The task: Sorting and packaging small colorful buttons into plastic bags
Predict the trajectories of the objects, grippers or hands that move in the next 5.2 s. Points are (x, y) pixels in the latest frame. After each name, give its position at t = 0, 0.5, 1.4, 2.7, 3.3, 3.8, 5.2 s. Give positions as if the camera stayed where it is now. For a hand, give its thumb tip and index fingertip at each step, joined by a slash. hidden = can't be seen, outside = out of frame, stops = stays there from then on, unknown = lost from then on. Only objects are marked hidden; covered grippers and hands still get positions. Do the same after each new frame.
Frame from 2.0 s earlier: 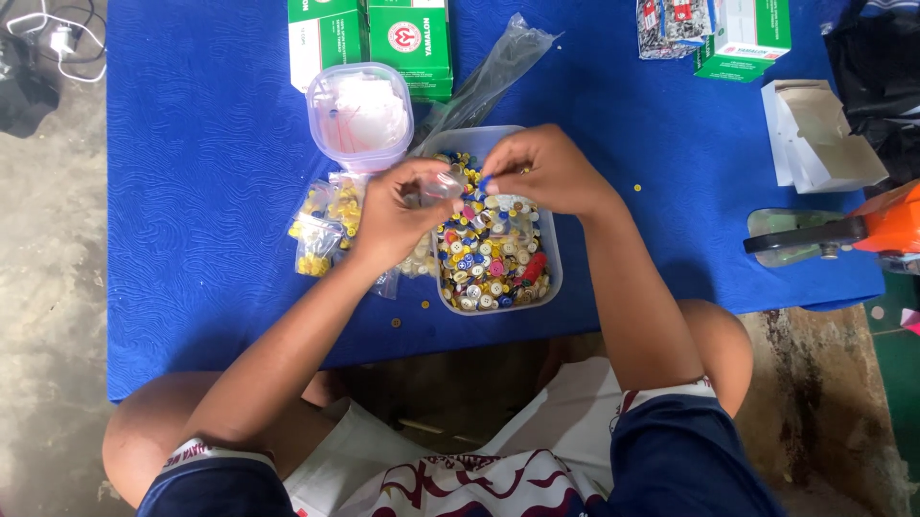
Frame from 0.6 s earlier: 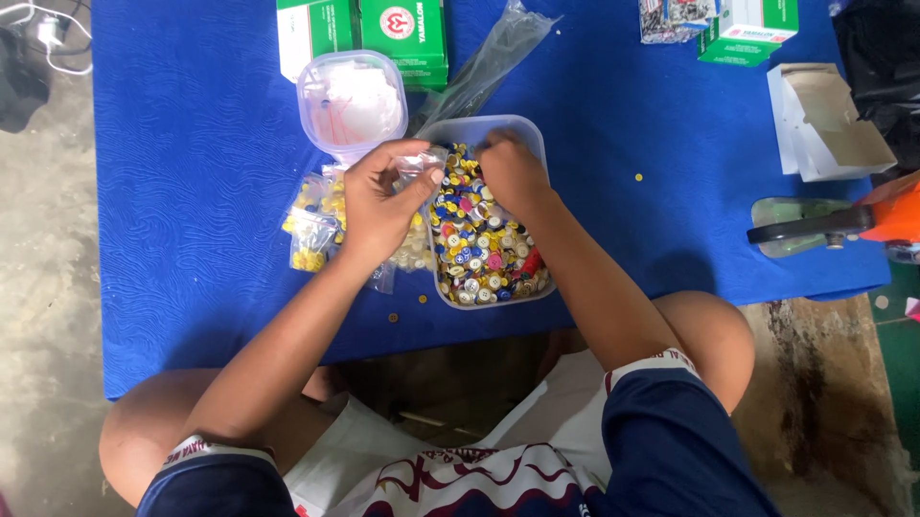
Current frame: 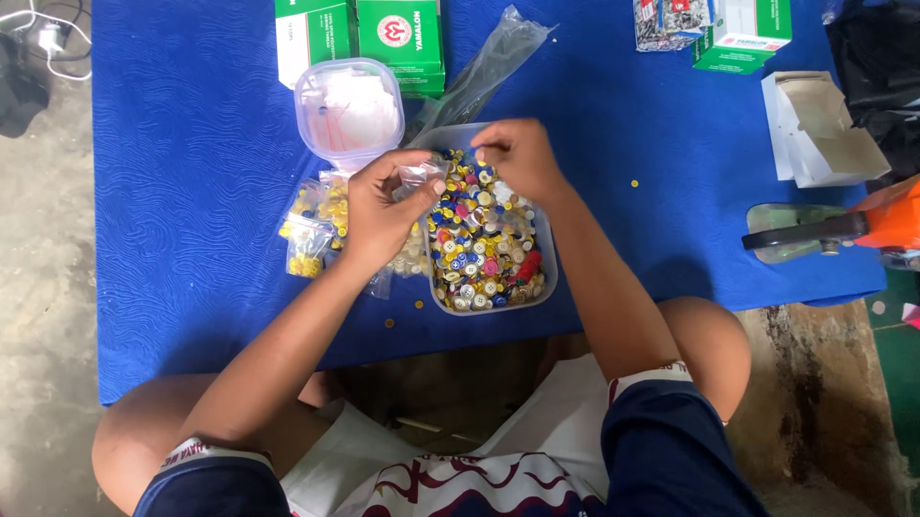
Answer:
small clear plastic bag: (417, 175) (441, 187) (434, 179) (408, 163) (409, 163) (432, 181) (427, 175)
left hand: (446, 186)/(431, 157) (465, 211)/(452, 167) (460, 196)/(449, 158) (438, 171)/(420, 143) (439, 171)/(423, 144) (463, 200)/(451, 158) (450, 189)/(440, 153)
right hand: (476, 149)/(471, 141) (480, 164)/(469, 142) (489, 159)/(477, 160) (459, 197)/(455, 200) (461, 200)/(473, 212) (459, 154)/(449, 161) (449, 156)/(437, 146)

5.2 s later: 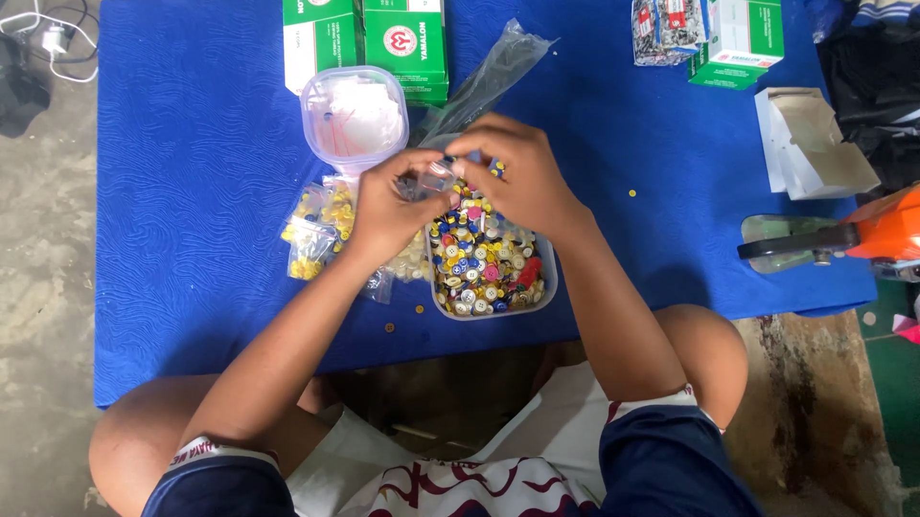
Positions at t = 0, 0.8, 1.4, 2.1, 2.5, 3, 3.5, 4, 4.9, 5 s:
small clear plastic bag: (430, 180) (414, 165) (416, 167) (412, 165) (408, 162) (412, 168) (412, 167) (413, 167) (443, 186) (449, 194)
blue button: hidden hidden hidden (447, 198) (463, 204) (469, 200) (470, 211) (472, 223) (490, 163) (485, 167)
left hand: (453, 194)/(443, 158) (435, 177)/(422, 146) (440, 184)/(426, 147) (434, 179)/(419, 146) (433, 175)/(418, 143) (436, 178)/(422, 147) (436, 176)/(424, 148) (437, 174)/(425, 146) (464, 203)/(457, 166) (472, 215)/(467, 174)
right hand: (453, 161)/(442, 151) (453, 215)/(448, 217) (464, 147)/(454, 144) (451, 202)/(439, 191) (459, 220)/(449, 211) (464, 218)/(458, 214) (484, 206)/(459, 209) (473, 215)/(460, 213) (488, 168)/(471, 153) (491, 169)/(466, 157)

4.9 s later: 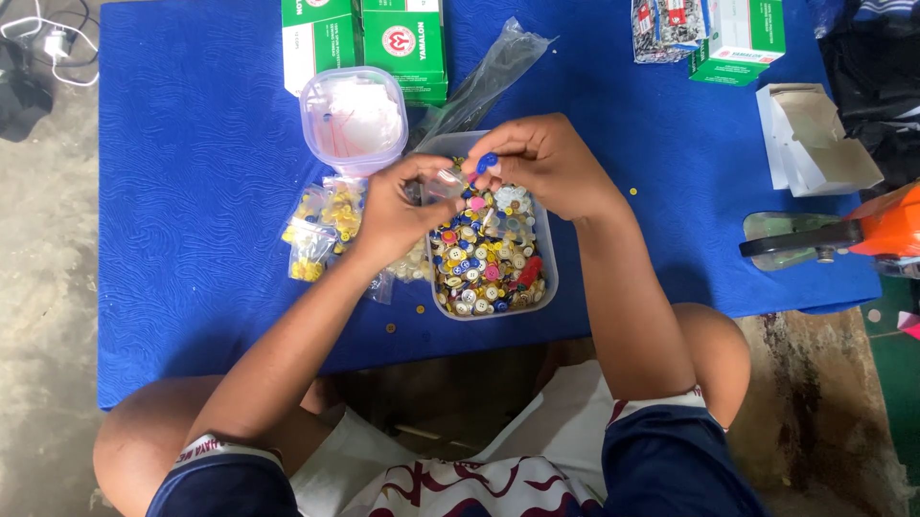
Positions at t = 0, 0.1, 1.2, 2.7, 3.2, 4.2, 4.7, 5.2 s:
small clear plastic bag: (441, 185) (447, 194) (416, 167) (420, 170) (422, 172) (433, 177) (422, 169) (422, 168)
left hand: (462, 203)/(455, 166) (471, 215)/(465, 174) (438, 178)/(426, 149) (445, 182)/(435, 152) (445, 184)/(432, 151) (458, 197)/(447, 157) (444, 177)/(436, 146) (444, 178)/(436, 148)
right hand: (486, 167)/(468, 153) (489, 168)/(464, 157) (467, 212)/(481, 219) (479, 206)/(477, 199) (487, 204)/(480, 201) (466, 168)/(467, 186) (458, 220)/(458, 217) (469, 204)/(467, 206)

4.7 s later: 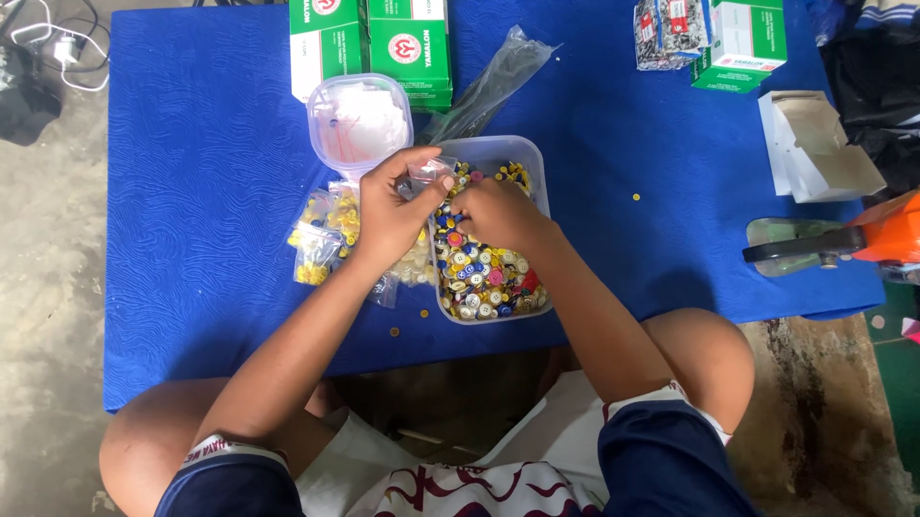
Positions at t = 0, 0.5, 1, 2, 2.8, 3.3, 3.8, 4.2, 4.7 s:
left hand: (450, 182)/(442, 151) (451, 183)/(443, 154) (452, 186)/(444, 157) (451, 186)/(439, 151) (466, 196)/(452, 160) (448, 186)/(437, 153) stops
right hand: (463, 225)/(462, 222) (473, 209)/(471, 210) (487, 230)/(482, 217) (445, 228)/(449, 225) (459, 167)/(447, 155) (453, 221)/(450, 218) (464, 203)/(467, 213) (476, 210)/(471, 217) (465, 214)/(460, 216)

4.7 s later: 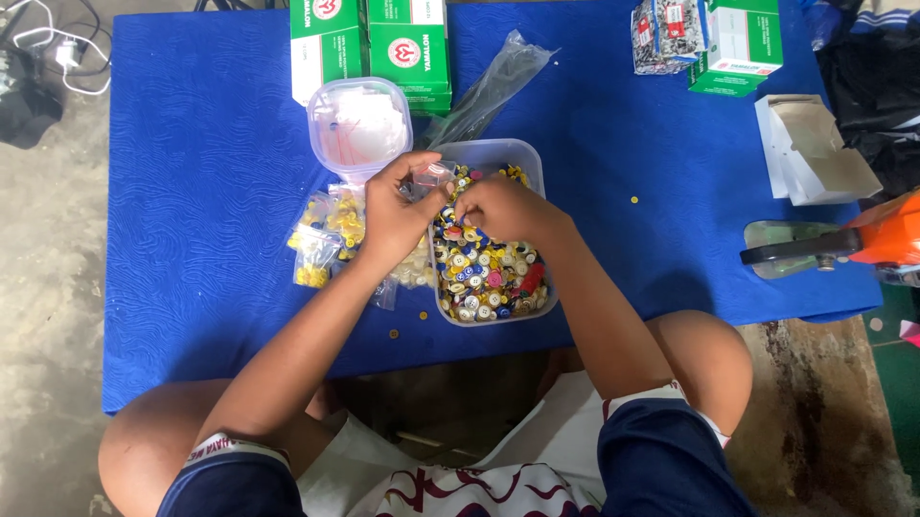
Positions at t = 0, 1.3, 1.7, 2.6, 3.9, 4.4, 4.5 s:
small clear plastic bag: (428, 177) (438, 184) (438, 183) (435, 183) (437, 184) (452, 196) (450, 199)
left hand: (447, 188)/(441, 156) (460, 196)/(452, 164) (459, 197)/(452, 163) (455, 193)/(450, 161) (455, 192)/(452, 163) (474, 211)/(468, 177) (477, 214)/(471, 180)
right hand: (463, 216)/(458, 218) (484, 234)/(471, 226) (478, 222)/(473, 220) (482, 199)/(477, 209) (477, 224)/(472, 223) (469, 177)/(462, 172) (463, 187)/(457, 183)

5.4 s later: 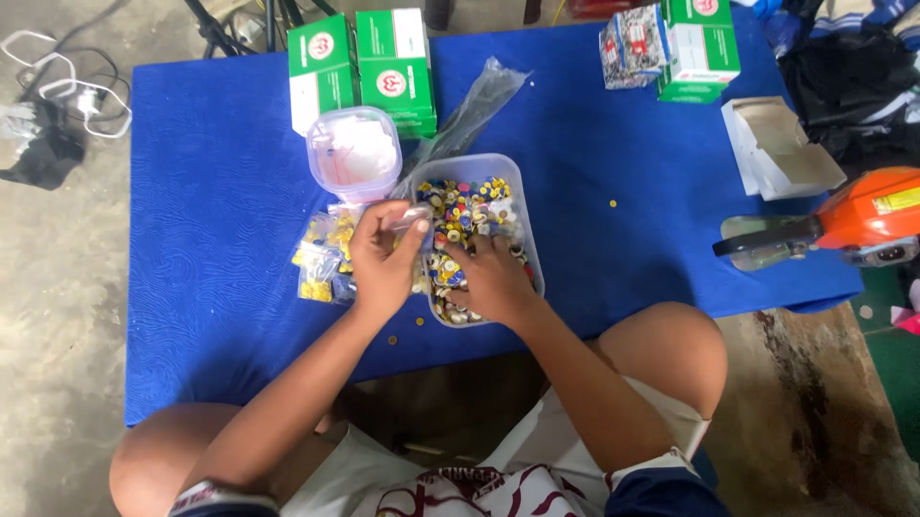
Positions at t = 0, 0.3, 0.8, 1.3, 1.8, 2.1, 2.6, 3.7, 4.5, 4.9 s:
small clear plastic bag: (408, 220) (381, 242) (410, 247) (412, 227) (405, 226) (406, 223) (409, 225) (424, 231) (444, 256) (410, 228)
left hand: (425, 225)/(408, 203) (395, 243)/(374, 226) (403, 247)/(398, 225) (412, 240)/(411, 205) (415, 231)/(396, 199) (418, 229)/(402, 199) (422, 231)/(407, 200) (440, 246)/(423, 203) (470, 266)/(452, 217) (434, 236)/(412, 207)
right hand: (454, 292)/(446, 239) (465, 249)/(460, 235) (489, 217)/(477, 206) (481, 256)/(474, 250) (475, 240)/(473, 243) (463, 246)/(461, 241) (477, 239)/(475, 244) (474, 233)/(468, 231) (459, 248)/(451, 239) (475, 221)/(466, 211)

